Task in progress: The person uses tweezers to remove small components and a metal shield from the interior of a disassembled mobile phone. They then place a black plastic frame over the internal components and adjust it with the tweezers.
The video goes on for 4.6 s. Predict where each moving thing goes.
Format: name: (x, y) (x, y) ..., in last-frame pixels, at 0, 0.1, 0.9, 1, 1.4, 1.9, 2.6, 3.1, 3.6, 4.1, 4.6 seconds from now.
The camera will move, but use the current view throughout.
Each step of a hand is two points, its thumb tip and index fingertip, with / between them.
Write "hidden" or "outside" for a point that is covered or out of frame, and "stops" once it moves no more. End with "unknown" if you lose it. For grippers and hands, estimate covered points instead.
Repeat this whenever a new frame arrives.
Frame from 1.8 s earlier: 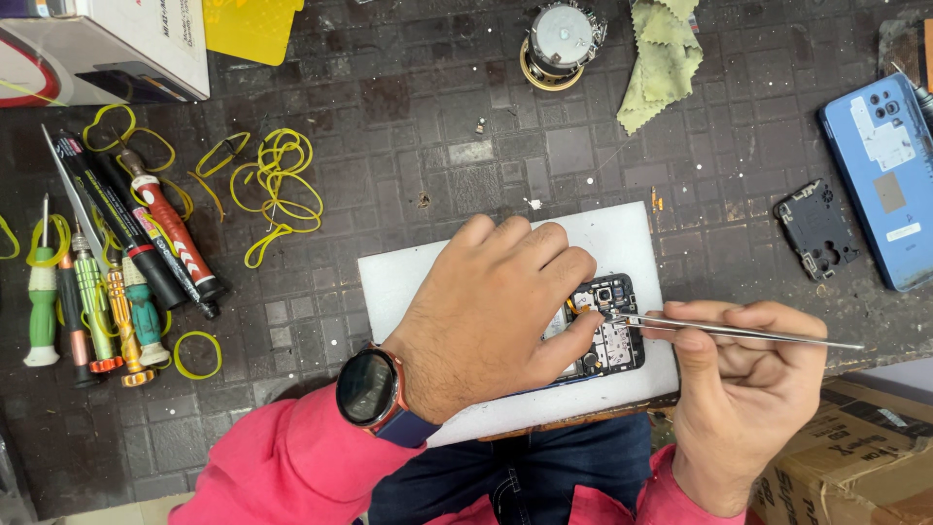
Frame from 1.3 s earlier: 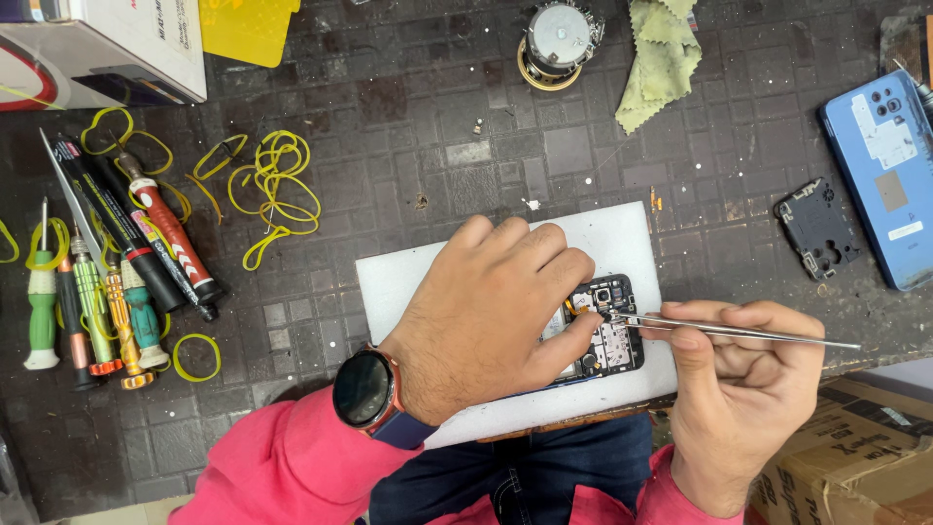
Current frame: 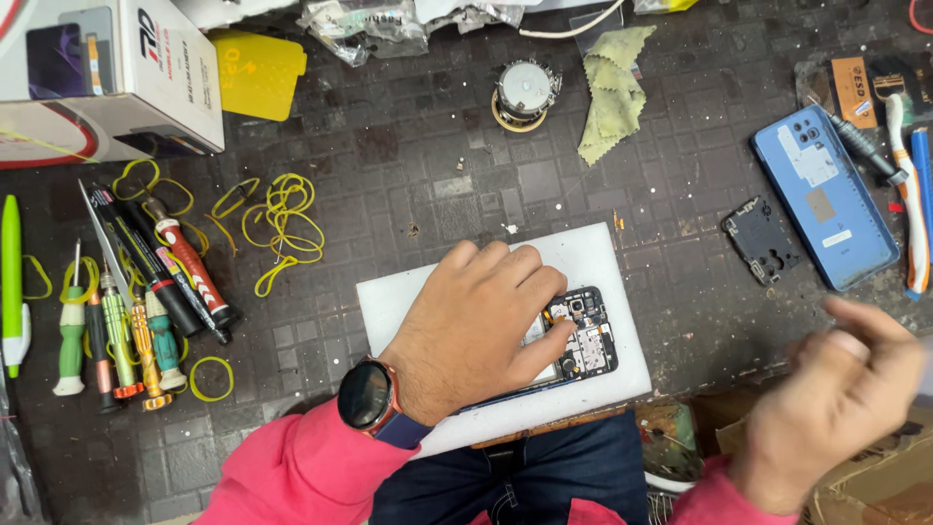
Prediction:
black plastic frame with copper patch: (760, 241) (760, 241) (727, 262) (721, 265) (721, 265) (730, 264) stops
left hand: (568, 329)/(553, 297) (570, 329)/(555, 297) (566, 328)/(551, 297) (567, 330)/(551, 296) (567, 330)/(551, 296) (566, 329)/(550, 299) (557, 319)/(546, 298) (550, 315)/(544, 296) (548, 315)/(533, 310) (546, 308)/(537, 306) (542, 311)/(531, 298)
right hand: (816, 324)/(832, 318) (784, 304)/(824, 289) (808, 252)/(779, 269) (797, 246)/(766, 266) (798, 242)/(777, 267) (807, 248)/(791, 276) (808, 248)/(792, 280) (813, 259)/(794, 281) (813, 261)/(793, 278) (812, 257)/(796, 276) (812, 266)/(791, 275)

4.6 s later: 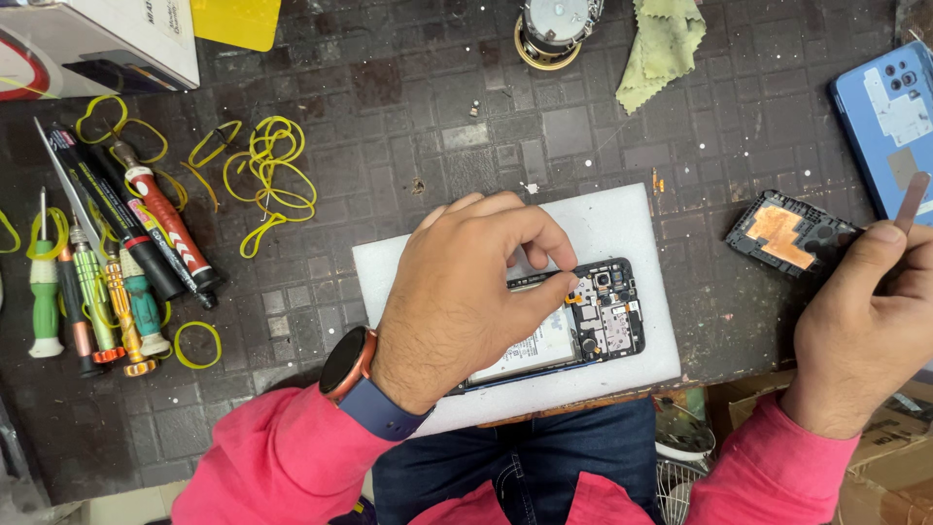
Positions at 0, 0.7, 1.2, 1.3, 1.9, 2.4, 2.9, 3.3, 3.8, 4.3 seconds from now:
metal tweezers: (904, 219) (872, 234) (863, 230) (840, 224) (835, 223) (865, 237) (895, 252) (858, 241) (798, 223) (789, 207)
black plastic frame with copper patch: (792, 238) (761, 241) (761, 236) (760, 237) (797, 253) (786, 242) (777, 236) stops
left hand: (568, 286)/(556, 271) (567, 288)/(548, 270) (584, 287)/(557, 272) (593, 287)/(558, 275) (583, 257)/(559, 265) (581, 253)/(551, 260) (573, 243)/(546, 255) (577, 238)/(546, 251) (566, 238)/(540, 251) (564, 235)/(545, 245)
right hand: (887, 243)/(857, 253) (849, 227)/(841, 245) (832, 228)/(835, 228) (761, 243)/(818, 225) (797, 267)/(815, 269) (813, 260)/(830, 235) (878, 295)/(888, 252) outside/(892, 294) (771, 207)/(790, 193) (751, 195)/(772, 190)

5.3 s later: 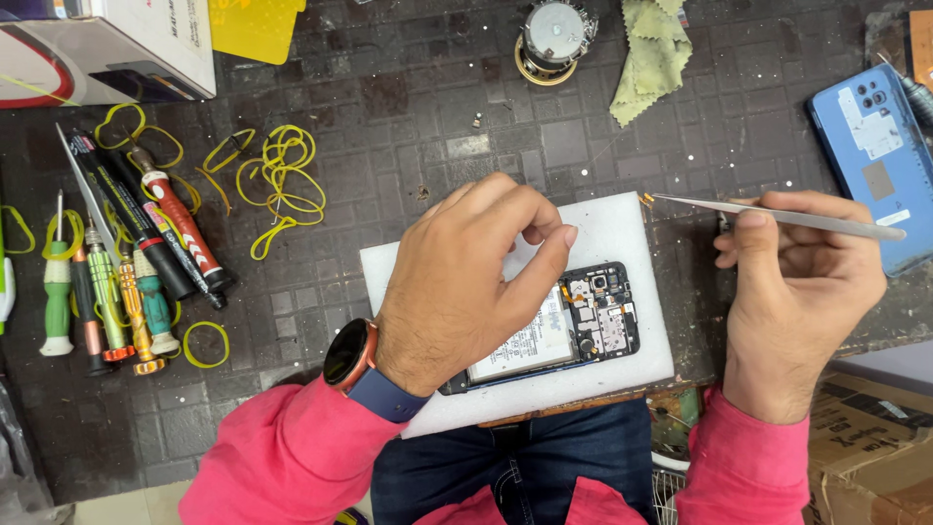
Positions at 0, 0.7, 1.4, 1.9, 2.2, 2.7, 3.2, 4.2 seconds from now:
metal tweezers: (780, 216) (774, 221) (731, 285) (724, 296) (723, 295) (726, 295) (734, 295) (738, 301)
small orange flex component: (647, 200) (650, 198) (601, 250) hidden hidden hidden hidden hidden
left hand: (567, 238)/(541, 238) (568, 238)/(543, 241) (596, 280)/(585, 242) (596, 284)/(608, 260) (593, 276)/(592, 253) (593, 268)/(607, 251) (581, 256)/(589, 234) (576, 270)/(590, 261)
right hand: (751, 204)/(779, 197) (744, 211)/(770, 202) (713, 275)/(739, 286) (697, 285)/(721, 295) (703, 284)/(722, 294) (716, 287)/(736, 293) (722, 291)/(742, 299) (725, 292)/(743, 299)

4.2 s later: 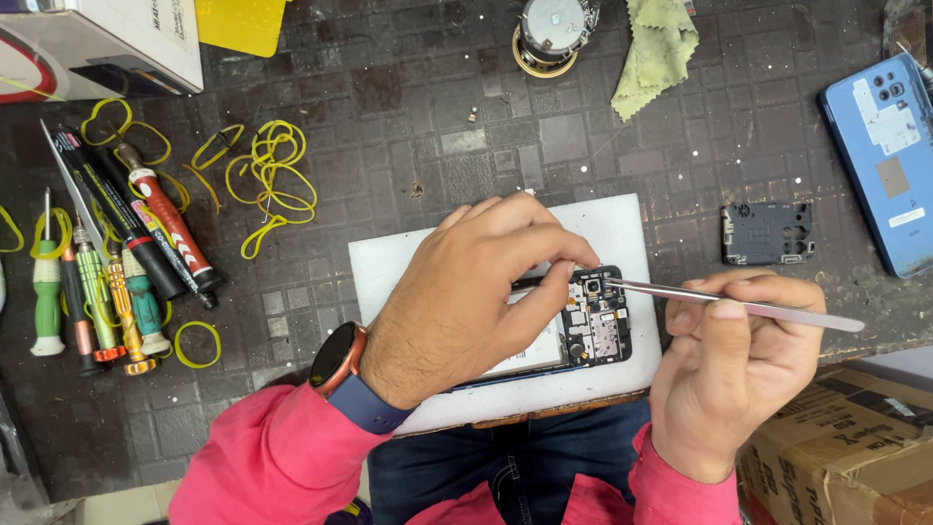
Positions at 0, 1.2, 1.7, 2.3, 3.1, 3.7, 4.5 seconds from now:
metal tweezers: (735, 303) (732, 310) (766, 326) (392, 460) (409, 446) (409, 457) (789, 326)
left hand: (568, 272)/(583, 262) (570, 272)/(585, 249) (579, 280)/(588, 264) (563, 272)/(581, 252) (567, 270)/(583, 255) (574, 270)/(584, 257) (580, 289)/(586, 276)
right hand: (722, 295)/(740, 302) (723, 300)/(735, 311) (785, 319)/(765, 326) (341, 455)/(398, 354) (351, 439)/(407, 352) (356, 445)/(410, 357) (765, 284)/(758, 279)

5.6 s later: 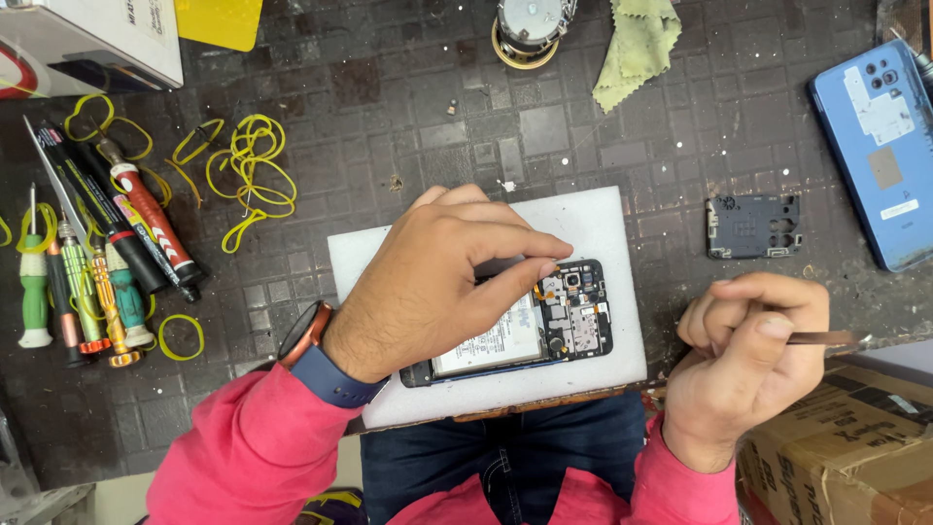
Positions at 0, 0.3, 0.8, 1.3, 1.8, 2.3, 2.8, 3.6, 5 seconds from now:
metal tweezers: (802, 338) (795, 345) (765, 240) (668, 185) (664, 190) (660, 190) (659, 198) (660, 198) (674, 251)
right hand: (781, 318)/(728, 298) (838, 362)/(754, 314) (771, 242)/(749, 235) (658, 186)/(635, 191) (653, 190)/(633, 194) (652, 188)/(633, 195) (642, 200)/(630, 207) (638, 202)/(630, 207) (623, 240)/(633, 241)

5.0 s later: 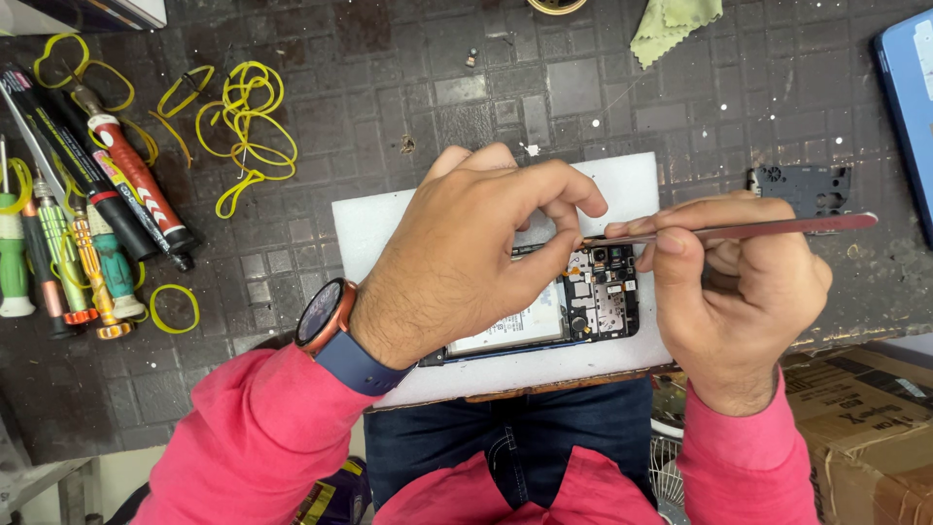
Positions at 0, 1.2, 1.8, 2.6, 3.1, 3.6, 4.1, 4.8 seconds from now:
metal tweezers: (729, 230) (720, 232) (725, 231) (720, 240) (721, 239) (719, 241) (719, 244) (715, 247)
left hand: (575, 244)/(591, 213) (570, 245)/(585, 222) (566, 246)/(581, 227) (550, 261)/(563, 243) stops
right hand: (670, 216)/(679, 217) (655, 218)/(673, 219) (664, 216)/(678, 218) (654, 224)/(673, 228) (654, 222)/(672, 225) (649, 222)/(673, 227) (650, 226)/(673, 225) (643, 227)/(671, 227)

